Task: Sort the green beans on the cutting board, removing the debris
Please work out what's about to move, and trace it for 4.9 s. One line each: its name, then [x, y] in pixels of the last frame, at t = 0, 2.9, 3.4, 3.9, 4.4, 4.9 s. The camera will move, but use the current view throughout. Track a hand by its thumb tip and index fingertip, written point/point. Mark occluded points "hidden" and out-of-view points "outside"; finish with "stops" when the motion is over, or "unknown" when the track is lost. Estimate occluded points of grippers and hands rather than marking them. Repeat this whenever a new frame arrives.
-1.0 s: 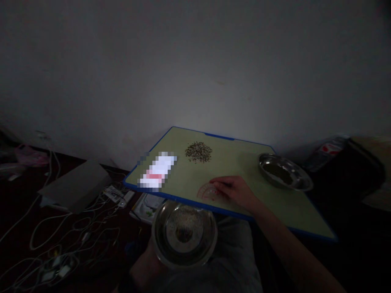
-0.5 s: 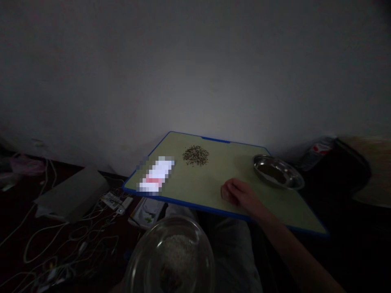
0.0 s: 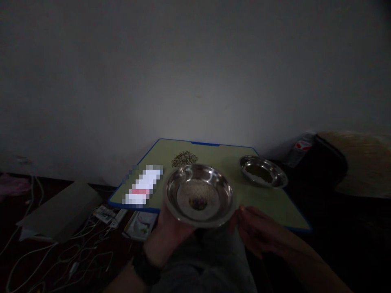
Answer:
steel bowl with green beans: [263, 172] hidden [191, 252] [195, 248] [191, 247] [191, 248]
clear pink plastic protractor: [235, 220] [199, 155] [186, 165] [185, 168] [188, 165] [192, 162]
right hand: [237, 206]/[228, 230] [204, 152]/[202, 153] [189, 164]/[190, 165] [188, 167]/[186, 166] [193, 164]/[191, 163] [197, 159]/[193, 158]

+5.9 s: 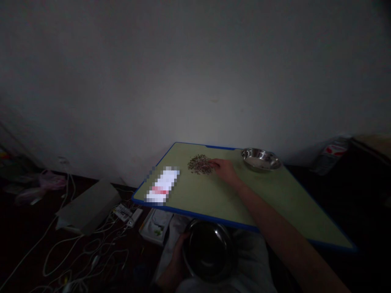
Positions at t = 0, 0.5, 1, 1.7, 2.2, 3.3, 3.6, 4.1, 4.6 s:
steel bowl with green beans: [208, 251] [201, 246] [198, 244] stops
clear pink plastic protractor: [207, 165] [205, 166] [203, 167] [204, 167] [201, 168] [201, 170] [200, 169] [196, 172] [201, 173]
left hand: [190, 231]/[201, 233] [184, 223]/[193, 225] [182, 221]/[188, 225] [181, 220]/[187, 225] [181, 221]/[186, 226] [180, 219]/[185, 223] stops
right hand: [211, 164]/[208, 162] [211, 165]/[207, 162] [208, 166]/[206, 163] [210, 166]/[206, 165] [207, 167]/[201, 164] [207, 170]/[201, 168] [206, 169]/[201, 166] [206, 171]/[197, 169] [209, 170]/[202, 169]

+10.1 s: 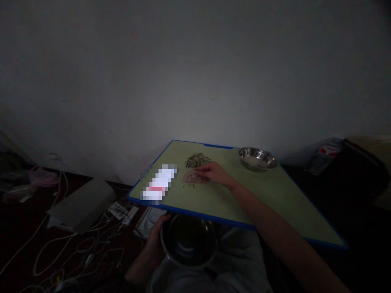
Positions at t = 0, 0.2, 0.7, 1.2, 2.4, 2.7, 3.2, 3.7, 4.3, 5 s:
clear pink plastic protractor: [194, 177] [192, 178] [192, 179] [191, 179] [192, 183] [191, 183] [192, 183] [192, 183] [193, 189] [201, 202]
right hand: [198, 174]/[194, 170] [198, 175]/[193, 172] [197, 176]/[193, 172] [197, 176]/[192, 173] [196, 179]/[191, 176] [196, 180]/[191, 177] [196, 179]/[191, 177] [196, 180]/[191, 177] [196, 186]/[192, 183] [208, 200]/[202, 198]

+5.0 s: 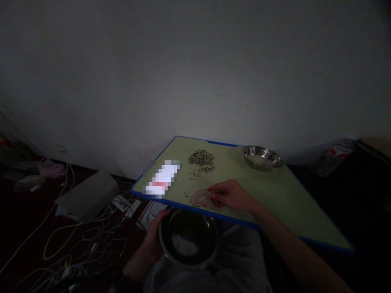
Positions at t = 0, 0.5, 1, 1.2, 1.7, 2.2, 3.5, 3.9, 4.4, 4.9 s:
clear pink plastic protractor: [203, 199] [205, 194] [194, 197] [195, 198] [206, 182] [200, 181] [211, 188] [230, 176] [213, 159] [197, 169]
right hand: [211, 197]/[205, 195] [211, 192]/[207, 191] [198, 194]/[192, 192] [202, 196]/[196, 194] [215, 180]/[209, 177] [206, 180]/[201, 177] [220, 200]/[209, 185] [237, 185]/[230, 176] [217, 159]/[213, 156] [202, 168]/[198, 164]

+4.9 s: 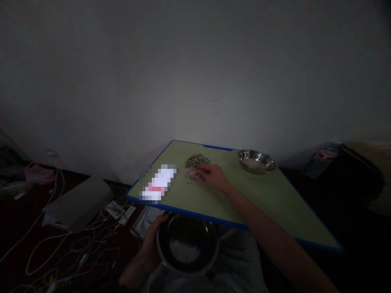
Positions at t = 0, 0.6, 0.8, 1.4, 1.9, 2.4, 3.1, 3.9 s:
clear pink plastic protractor: [194, 173] [192, 177] [192, 177] [191, 179] [191, 179] [199, 177] [202, 179] [193, 180]
right hand: [199, 172]/[195, 168] [197, 176]/[193, 172] [197, 175]/[193, 172] [197, 176]/[192, 173] [196, 177]/[191, 174] [204, 175]/[199, 173] [206, 176]/[201, 174] [198, 178]/[194, 176]

